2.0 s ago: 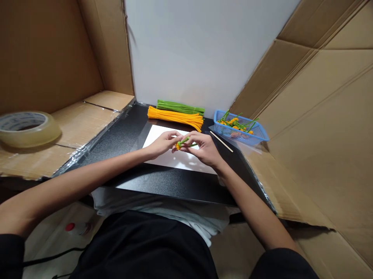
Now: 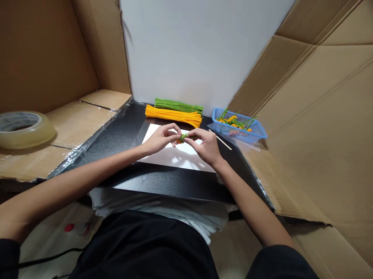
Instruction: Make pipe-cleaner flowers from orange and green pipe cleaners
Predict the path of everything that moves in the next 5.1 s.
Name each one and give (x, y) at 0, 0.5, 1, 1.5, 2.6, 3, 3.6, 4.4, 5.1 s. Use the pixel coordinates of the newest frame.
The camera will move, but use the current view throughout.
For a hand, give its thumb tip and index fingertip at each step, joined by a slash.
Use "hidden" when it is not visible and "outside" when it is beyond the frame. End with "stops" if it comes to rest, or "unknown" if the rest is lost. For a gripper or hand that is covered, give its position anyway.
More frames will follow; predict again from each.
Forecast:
right hand: (183, 138)/(184, 139) (182, 137)/(183, 139) (183, 139)/(182, 141) (181, 137)/(182, 133) (182, 139)/(182, 137) (182, 138)/(182, 138) (179, 138)/(182, 139) (179, 139)/(180, 131) (182, 138)/(183, 136)

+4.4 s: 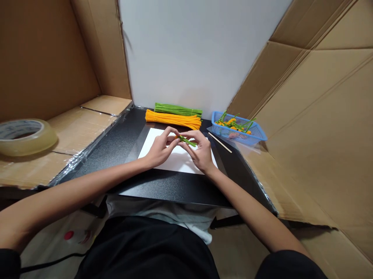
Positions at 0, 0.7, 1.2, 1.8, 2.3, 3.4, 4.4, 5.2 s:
orange and green pipe-cleaner flower: (183, 139) (185, 142) (185, 141) (183, 147) (186, 141) (178, 136) (179, 147) (178, 147)
left hand: (181, 139)/(178, 137) (183, 143)/(180, 142) (180, 142)/(179, 144) (181, 145)/(177, 150) (181, 139)/(179, 143) (180, 135)/(175, 134) (181, 145)/(177, 144) (180, 149)/(178, 145)
right hand: (179, 143)/(180, 135) (182, 142)/(182, 140) (181, 141)/(182, 140) (186, 146)/(178, 145) (185, 140)/(183, 140) (181, 143)/(178, 140) (178, 148)/(182, 147) (179, 148)/(180, 146)

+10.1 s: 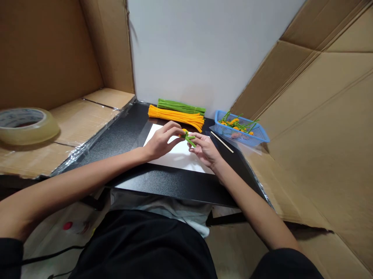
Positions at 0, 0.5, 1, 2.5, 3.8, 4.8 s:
orange and green pipe-cleaner flower: (186, 136) (187, 136) (185, 135) (189, 141) (184, 148) (183, 138)
left hand: (183, 138)/(185, 136) (186, 137)/(183, 137) (186, 137)/(183, 135) (188, 141)/(185, 139) (182, 146)/(176, 151) (186, 133)/(183, 134)
right hand: (188, 139)/(187, 137) (188, 140)/(187, 139) (188, 137)/(188, 138) (188, 142)/(186, 142) (184, 149)/(175, 148) (187, 140)/(185, 138)

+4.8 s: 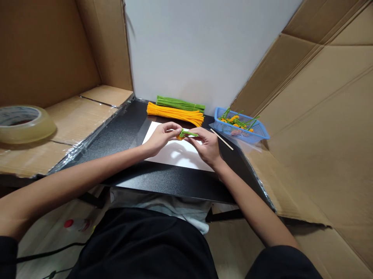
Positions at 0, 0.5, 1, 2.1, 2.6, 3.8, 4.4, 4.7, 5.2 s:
orange and green pipe-cleaner flower: (182, 135) (183, 138) (184, 135) (182, 136) (184, 138) (183, 141) (182, 145) (181, 146) (185, 138)
left hand: (185, 130)/(182, 132) (188, 136)/(182, 133) (189, 138)/(183, 132) (185, 143)/(182, 134) (184, 145)/(184, 135) (183, 147)/(182, 138) (182, 148)/(184, 142) (183, 148)/(184, 143) (187, 142)/(184, 137)
right hand: (186, 138)/(184, 135) (186, 140)/(187, 131) (187, 135)/(186, 130) (185, 143)/(182, 138) (187, 137)/(187, 133) (183, 140)/(187, 140) (183, 145)/(180, 146) (181, 145)/(181, 146) (183, 137)/(186, 139)

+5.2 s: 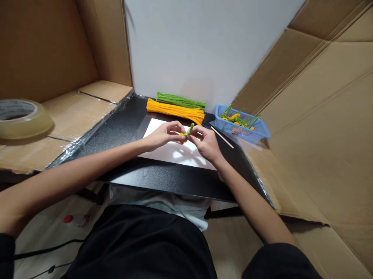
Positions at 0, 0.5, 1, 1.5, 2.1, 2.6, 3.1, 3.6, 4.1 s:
right hand: (184, 134)/(186, 136) (183, 142)/(186, 141) (184, 141)/(186, 139) (185, 133)/(186, 133) (186, 137)/(185, 137) (185, 137)/(186, 136) (184, 138)/(186, 136) (182, 138)/(183, 140) (185, 140)/(182, 135)

